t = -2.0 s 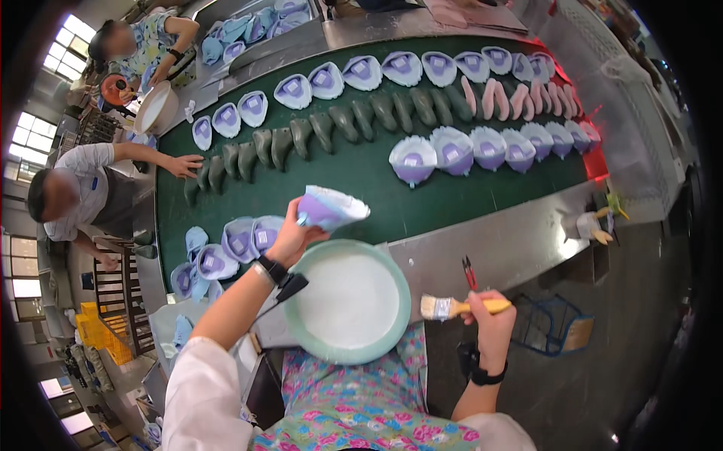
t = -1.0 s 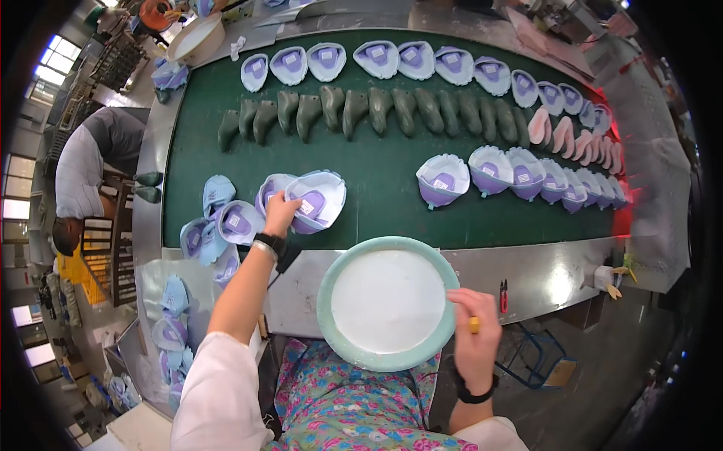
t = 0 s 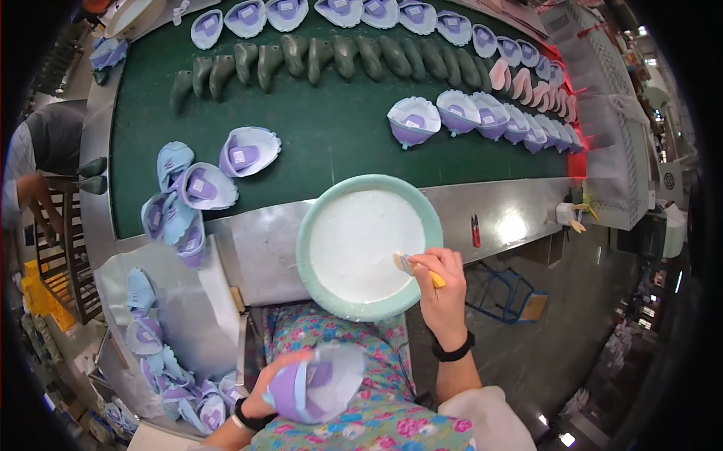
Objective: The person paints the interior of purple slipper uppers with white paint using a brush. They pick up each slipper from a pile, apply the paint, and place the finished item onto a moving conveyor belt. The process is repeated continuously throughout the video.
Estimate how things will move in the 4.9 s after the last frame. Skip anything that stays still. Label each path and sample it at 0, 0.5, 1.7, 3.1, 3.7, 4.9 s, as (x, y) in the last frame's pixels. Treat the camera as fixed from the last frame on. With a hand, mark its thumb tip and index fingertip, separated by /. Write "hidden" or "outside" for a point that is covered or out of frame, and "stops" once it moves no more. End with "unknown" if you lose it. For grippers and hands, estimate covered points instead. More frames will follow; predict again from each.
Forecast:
yellow-handled paintbrush: (419, 271) (402, 257) (445, 264) (463, 265) (332, 305) (338, 297)
purple and blue slipper upper: (316, 383) (336, 316) (340, 283) (356, 122) stops
purple and blue slipper upper: (250, 151) (250, 151) (250, 151) (246, 168) (297, 225) (299, 306)
left hand: (307, 391)/(305, 353) (313, 329)/(304, 298) (313, 272)/(320, 258) (239, 162)/(228, 143) (239, 258)/(248, 213) (276, 321)/(278, 287)
right hand: (416, 270)/(419, 259) (403, 263)/(406, 253) (437, 271)/(442, 260) (463, 249)/(454, 258) (309, 301)/(310, 283) (339, 304)/(341, 286)

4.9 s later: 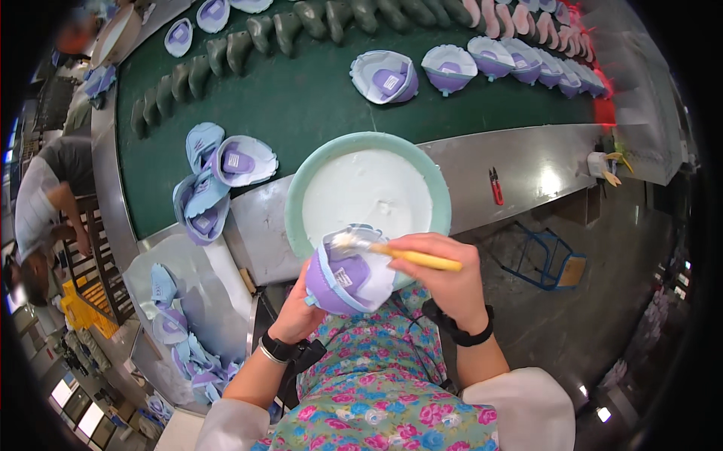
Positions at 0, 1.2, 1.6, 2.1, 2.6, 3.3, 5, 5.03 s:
yellow-handled paintbrush: (395, 253) (378, 259) (490, 240) (490, 217) (349, 245) (334, 267) (346, 311) (325, 328)
purple and blue slipper upper: (350, 271) (356, 302) (306, 116) (334, 66) stops
purple and blue slipper upper: (244, 161) (244, 161) (244, 161) (244, 161) (283, 140) (270, 322) (295, 301) (301, 307)
left hand: (327, 289)/(326, 252) (330, 269)/(344, 269) (280, 131)/(284, 118) (258, 151)/(255, 121) (252, 153)/(245, 140) (256, 336)/(250, 291) (279, 291)/(293, 277) (288, 302)/(301, 285)
right hand: (397, 261)/(398, 240) (371, 276)/(370, 263) (491, 234)/(493, 237) (498, 210)/(494, 214) (332, 223)/(313, 196) (324, 267)/(321, 253) (340, 323)/(341, 308) (328, 334)/(325, 318)

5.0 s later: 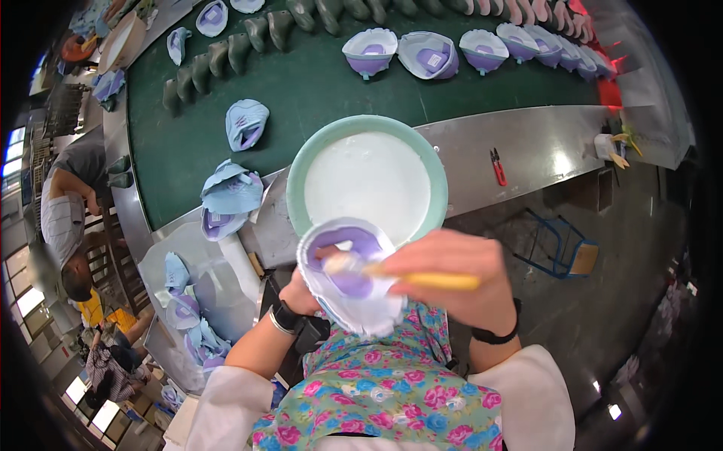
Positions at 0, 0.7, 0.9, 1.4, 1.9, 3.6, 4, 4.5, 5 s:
yellow-handled paintbrush: (401, 274) (489, 213) (479, 207) (444, 189) (302, 253) (381, 261) (406, 218) (381, 224) (430, 206)
purple and blue slipper upper: (351, 275) (296, 83) (317, 69) (325, 75) stops
purple and blue slipper upper: (246, 124) (246, 124) (246, 124) (245, 116) (265, 192) (314, 232) (309, 226) (347, 277) (278, 94)
left hand: (336, 271)/(347, 255) (287, 104)/(288, 95) (309, 99)/(309, 88) (260, 134)/(244, 108) (256, 254)/(247, 187) (291, 256)/(289, 221) (281, 235)/(287, 216) (326, 261)/(344, 256) (272, 107)/(269, 100)
right hand: (401, 282)/(402, 262) (493, 198)/(495, 209) (482, 194)/(486, 204) (438, 171)/(428, 174) (284, 263)/(270, 231) (370, 256)/(381, 257) (399, 222)/(407, 215) (379, 225)/(385, 218) (432, 189)/(434, 200)

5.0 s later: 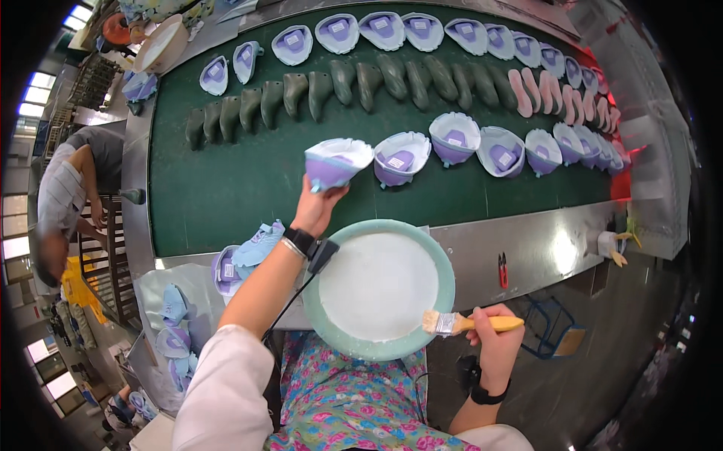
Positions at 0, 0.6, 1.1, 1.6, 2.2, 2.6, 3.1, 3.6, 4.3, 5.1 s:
yellow-handled paintbrush: (472, 324) (442, 314) (373, 328) (315, 364) (329, 387) (394, 317) (349, 336) (376, 368) (340, 344) (419, 322)
purple and blue slipper upper: (338, 162) (357, 164) stops
purple and blue slipper upper: (251, 259) (263, 257) (168, 201) (214, 179) stops
purple and blue slipper upper: (261, 240) (260, 230) (231, 204) (279, 327) (308, 339) (299, 419) (331, 341) (327, 326) (332, 367) (321, 160)
left hand: (329, 176)/(325, 165) (259, 254)/(254, 224) (147, 223)/(138, 208) (243, 298)/(268, 282) (290, 363)/(277, 320) (282, 416)/(300, 403) (305, 349)/(312, 318) (302, 343)/(301, 315) (314, 345)/(332, 344) (297, 204)/(294, 188)
right hand: (478, 310)/(477, 318) (443, 291)/(434, 309) (354, 312)/(345, 298) (296, 371)/(282, 361) (311, 386)/(306, 360) (391, 321)/(397, 312) (348, 347)/(349, 330) (368, 362)/(376, 364) (336, 352)/(340, 340) (424, 313)/(426, 318)

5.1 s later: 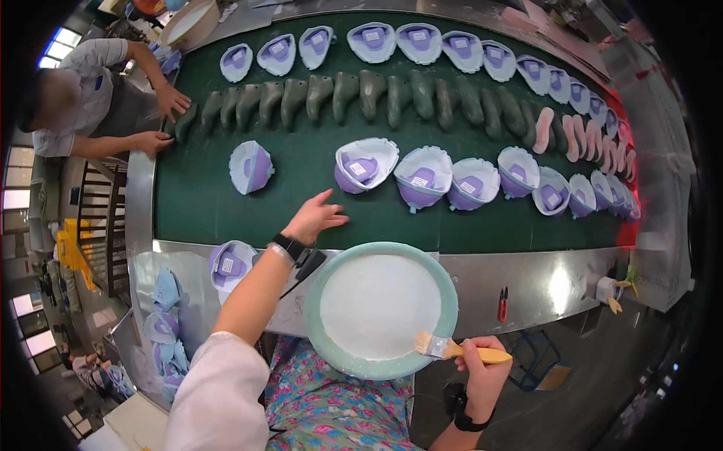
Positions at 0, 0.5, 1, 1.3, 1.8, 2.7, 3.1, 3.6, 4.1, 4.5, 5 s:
yellow-handled paintbrush: (462, 351) (437, 357) (313, 368) (297, 379) (385, 364) (388, 360) (375, 404) (338, 400) (434, 384) (423, 370) (364, 355)
purple and blue slipper upper: (251, 167) (278, 182) (295, 301) (284, 318) (284, 421) (328, 365) (323, 351) (320, 382) (304, 259) (344, 166) (344, 166)
left hand: (336, 208)/(331, 190) (283, 217)/(281, 203) (243, 318)/(225, 275) (272, 356)/(265, 310) (281, 418)/(297, 406) (300, 370)/(312, 335) (297, 364)/(297, 329) (321, 344)/(334, 346) (276, 263)/(293, 254) (317, 194)/(319, 181) (219, 257)/(208, 242)
right hand: (469, 343)/(469, 347) (420, 340)/(415, 331) (297, 360)/(284, 333) (286, 377)/(269, 343) (381, 362)/(392, 351) (383, 364)/(391, 357) (370, 399)/(378, 398) (331, 410)/(332, 395) (439, 374)/(439, 379) (429, 359)/(431, 364) (360, 337)/(352, 329)

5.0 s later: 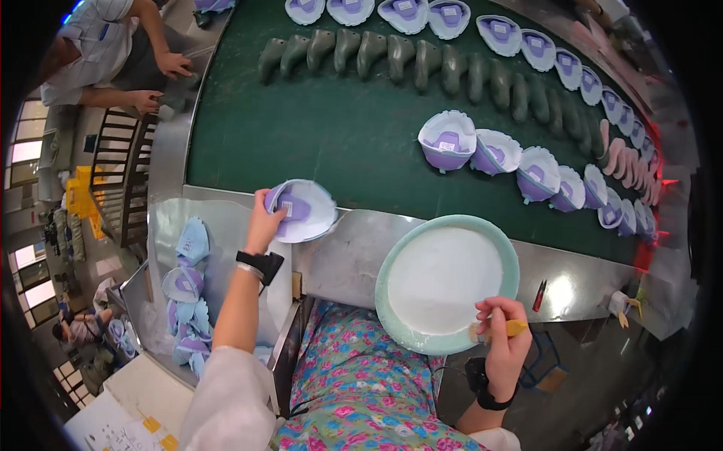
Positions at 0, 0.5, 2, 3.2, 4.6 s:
yellow-handled paintbrush: (499, 329) (436, 364) (487, 342) (483, 353) (413, 297)
purple and blue slipper upper: (300, 211) (444, 300) (418, 337) (414, 359) (355, 173)
left hand: (288, 211)/(275, 192) (376, 342)/(392, 302) (381, 337)/(393, 303) (396, 329)/(405, 326) (197, 271)/(187, 277)
right hand: (497, 312)/(489, 304) (403, 352)/(420, 330) (481, 342)/(485, 339) (481, 350)/(484, 350) (395, 257)/(398, 264)

